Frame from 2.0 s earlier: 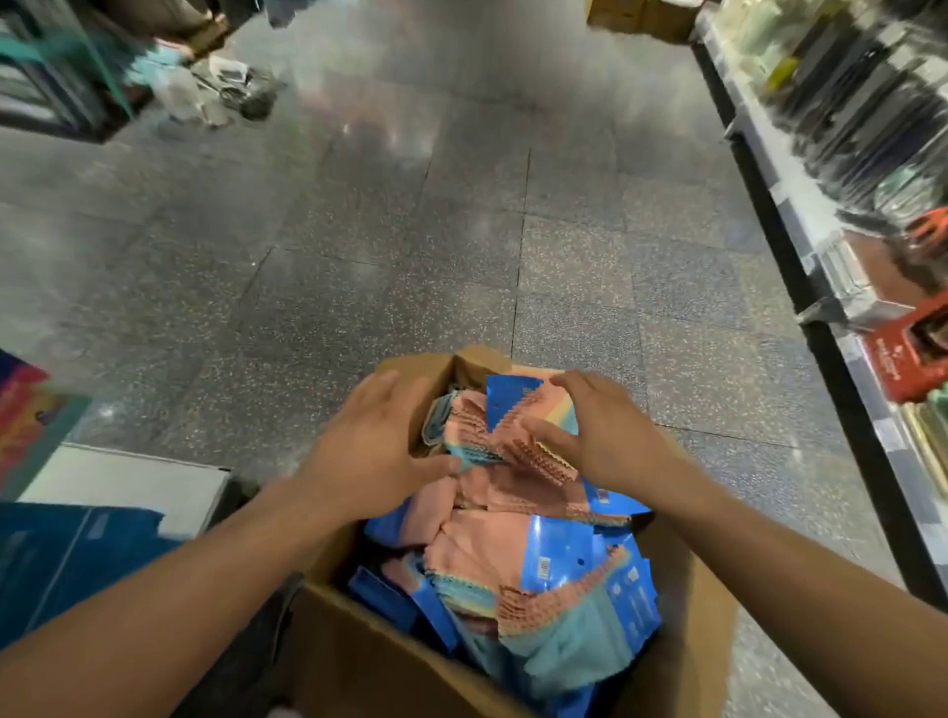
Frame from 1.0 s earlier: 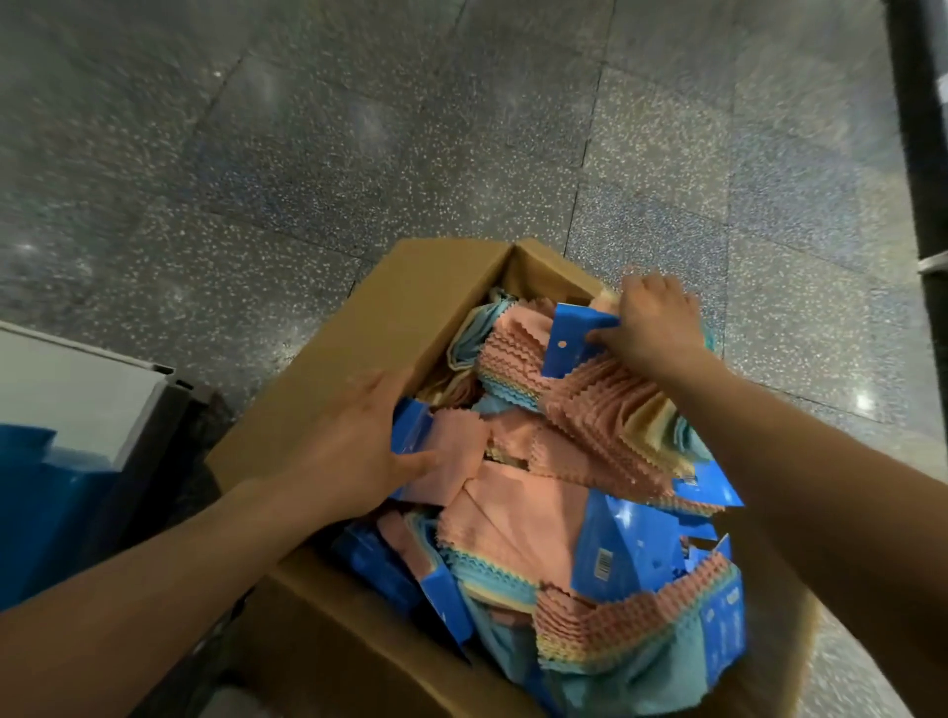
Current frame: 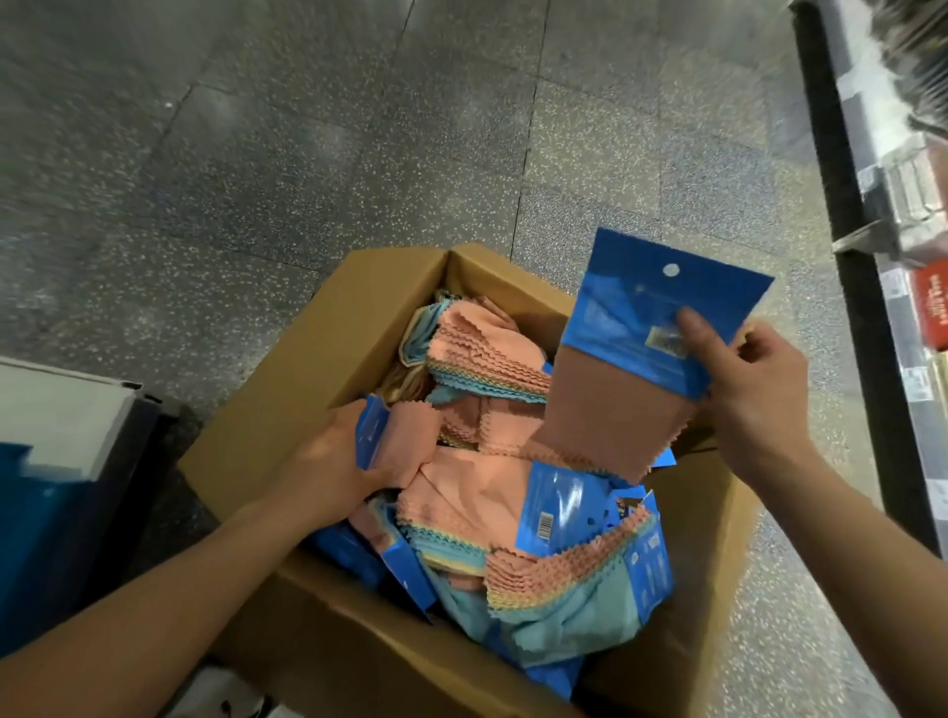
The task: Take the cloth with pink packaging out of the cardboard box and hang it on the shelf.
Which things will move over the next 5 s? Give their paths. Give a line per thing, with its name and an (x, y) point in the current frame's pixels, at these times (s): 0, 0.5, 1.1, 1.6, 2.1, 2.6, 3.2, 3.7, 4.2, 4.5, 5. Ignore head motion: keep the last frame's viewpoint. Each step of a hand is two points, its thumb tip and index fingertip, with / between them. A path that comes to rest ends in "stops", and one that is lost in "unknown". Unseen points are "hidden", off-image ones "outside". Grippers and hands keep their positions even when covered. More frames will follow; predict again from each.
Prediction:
pink cloth pack with blue header: (640, 358) (603, 389) (603, 395) (712, 397) hidden hidden hidden hidden hidden hidden hidden
pink cloth pack with blue header: (398, 440) (397, 439) (401, 436) (427, 404) hidden hidden hidden hidden hidden hidden hidden
left hand: (402, 463)/(386, 414) (398, 472)/(360, 415) (375, 455)/(357, 428) (401, 383)/(381, 381) unknown
right hand: (684, 313)/(686, 341) (651, 360)/(647, 387) (656, 364)/(646, 389) (820, 350)/(756, 363) unknown

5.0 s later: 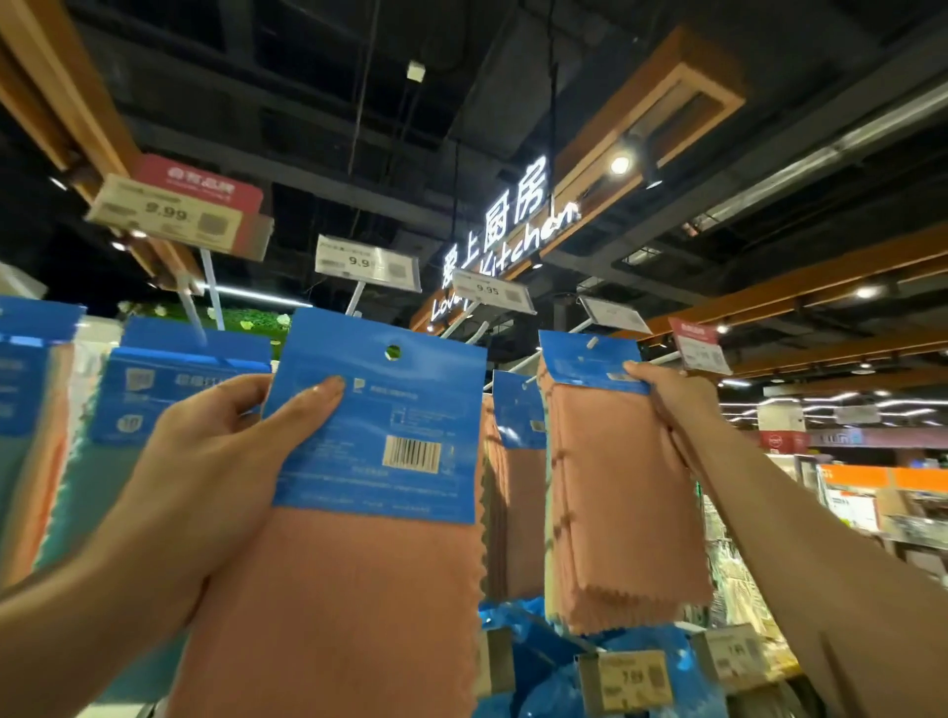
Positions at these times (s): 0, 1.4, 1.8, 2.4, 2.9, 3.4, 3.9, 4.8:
pink cloth pack with blue header: (615, 481) (544, 471) stops
pink cloth pack with blue header: (355, 533) (407, 601) (458, 580) (494, 491) (462, 499) (425, 488) (424, 496) (424, 496)
left hand: (345, 381)/(354, 399) (375, 471)/(378, 475) (417, 444)/(403, 443) (459, 351)/(442, 399) (426, 406)/(408, 427) (408, 418)/(374, 437) (402, 460)/(369, 490) outside
right hand: (624, 366)/(649, 381) (508, 460)/(498, 489) (492, 478)/(485, 484) (531, 370)/(555, 419) (477, 400)/(484, 433) (442, 430)/(456, 449) (470, 449)/(479, 496) outside

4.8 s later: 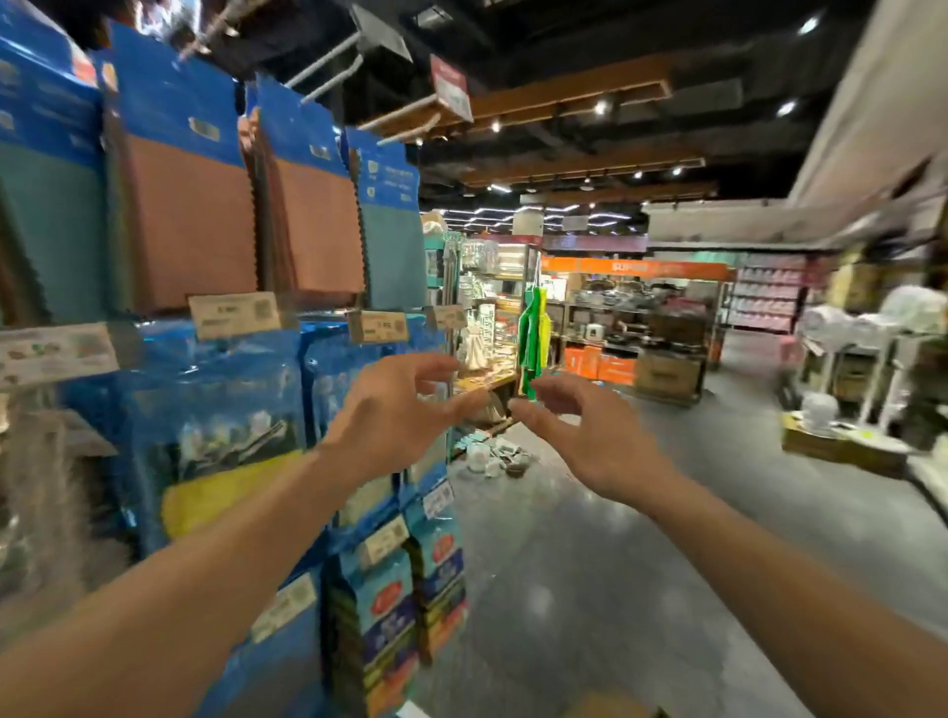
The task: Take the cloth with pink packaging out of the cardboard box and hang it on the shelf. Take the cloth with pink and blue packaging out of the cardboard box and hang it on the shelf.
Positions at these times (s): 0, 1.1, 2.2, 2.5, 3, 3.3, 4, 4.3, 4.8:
left hand: (488, 394)/(465, 360) (738, 680)/(717, 639) outside outside outside outside outside outside outside
right hand: (512, 400)/(522, 383) outside/(805, 708) outside outside outside outside outside outside outside

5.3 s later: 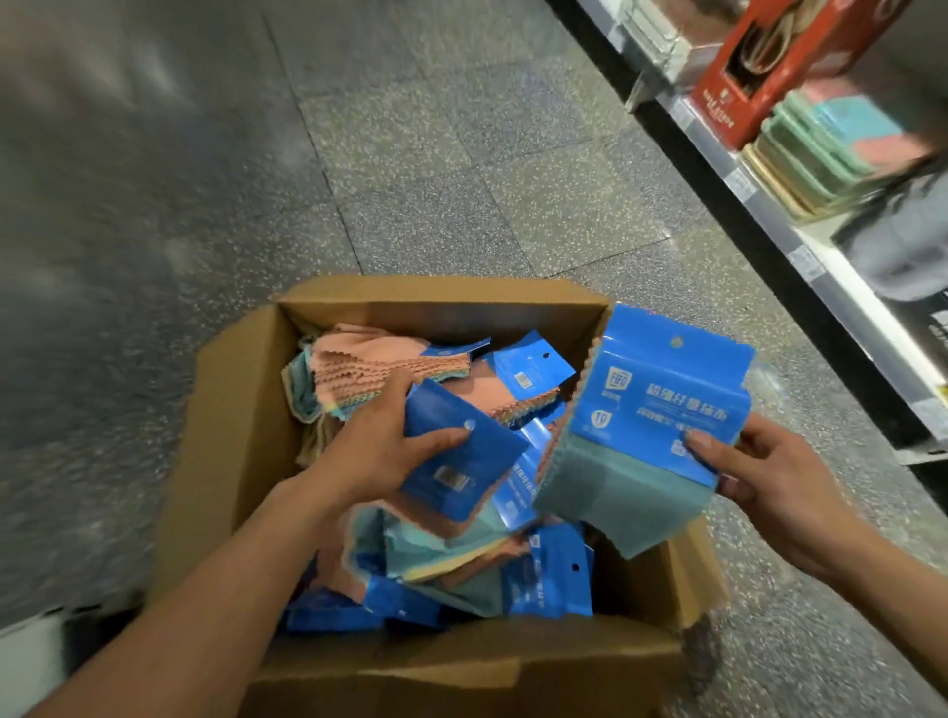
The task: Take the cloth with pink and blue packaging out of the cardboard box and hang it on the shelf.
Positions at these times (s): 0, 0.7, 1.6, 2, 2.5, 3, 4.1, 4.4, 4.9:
teal cloth pack with blue header: (649, 429) (925, 376) hidden hidden hidden hidden hidden hidden hidden
pink cloth pack with blue header: (437, 466) outside hidden hidden hidden hidden hidden hidden hidden
right hand: (691, 452)/(677, 412) outside/(877, 246) unknown

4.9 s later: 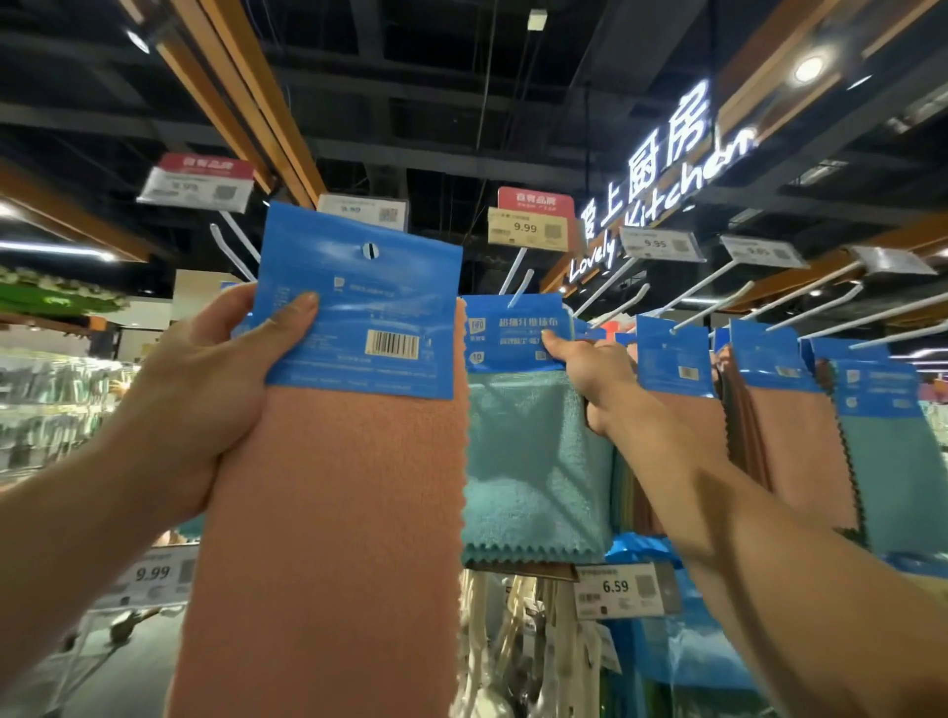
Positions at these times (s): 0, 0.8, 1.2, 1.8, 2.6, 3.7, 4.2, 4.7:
teal cloth pack with blue header: (533, 429) (510, 425) stops
pink cloth pack with blue header: (338, 466) (292, 504) (214, 472) (206, 391) (219, 400) (239, 413) (239, 413) hidden
left hand: (312, 284)/(307, 274) (269, 321)/(264, 313) (166, 310)/(169, 325) (153, 261)/(149, 291) (181, 291)/(178, 318) (243, 410)/(203, 334) (568, 642)/(524, 495) outside
right hand: (540, 331)/(548, 349) (436, 346)/(431, 378) (269, 345)/(272, 362) (255, 283)/(259, 321) (265, 303)/(277, 337) (327, 440)/(383, 397) (614, 698)/(641, 533) outside

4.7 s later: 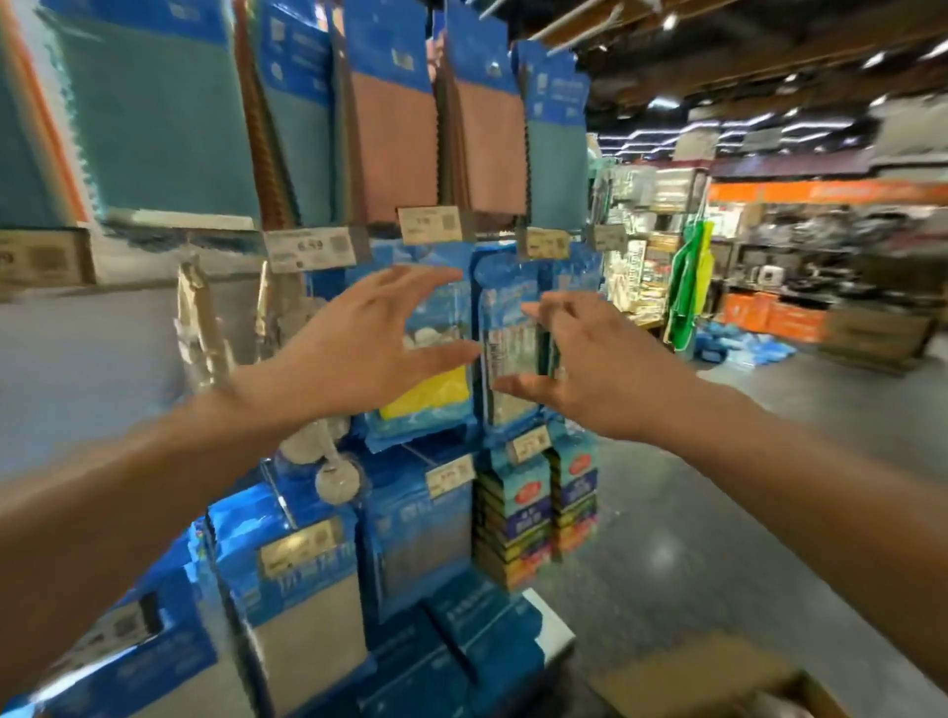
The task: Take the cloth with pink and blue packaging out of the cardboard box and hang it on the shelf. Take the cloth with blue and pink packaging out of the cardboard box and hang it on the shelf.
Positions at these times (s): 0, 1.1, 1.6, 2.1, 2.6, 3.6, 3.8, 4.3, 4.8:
left hand: (482, 346)/(464, 267) (843, 617)/(835, 571) outside/(882, 716) outside outside outside outside outside outside
right hand: (492, 376)/(524, 292) (882, 671)/(929, 643) outside outside outside outside outside outside outside

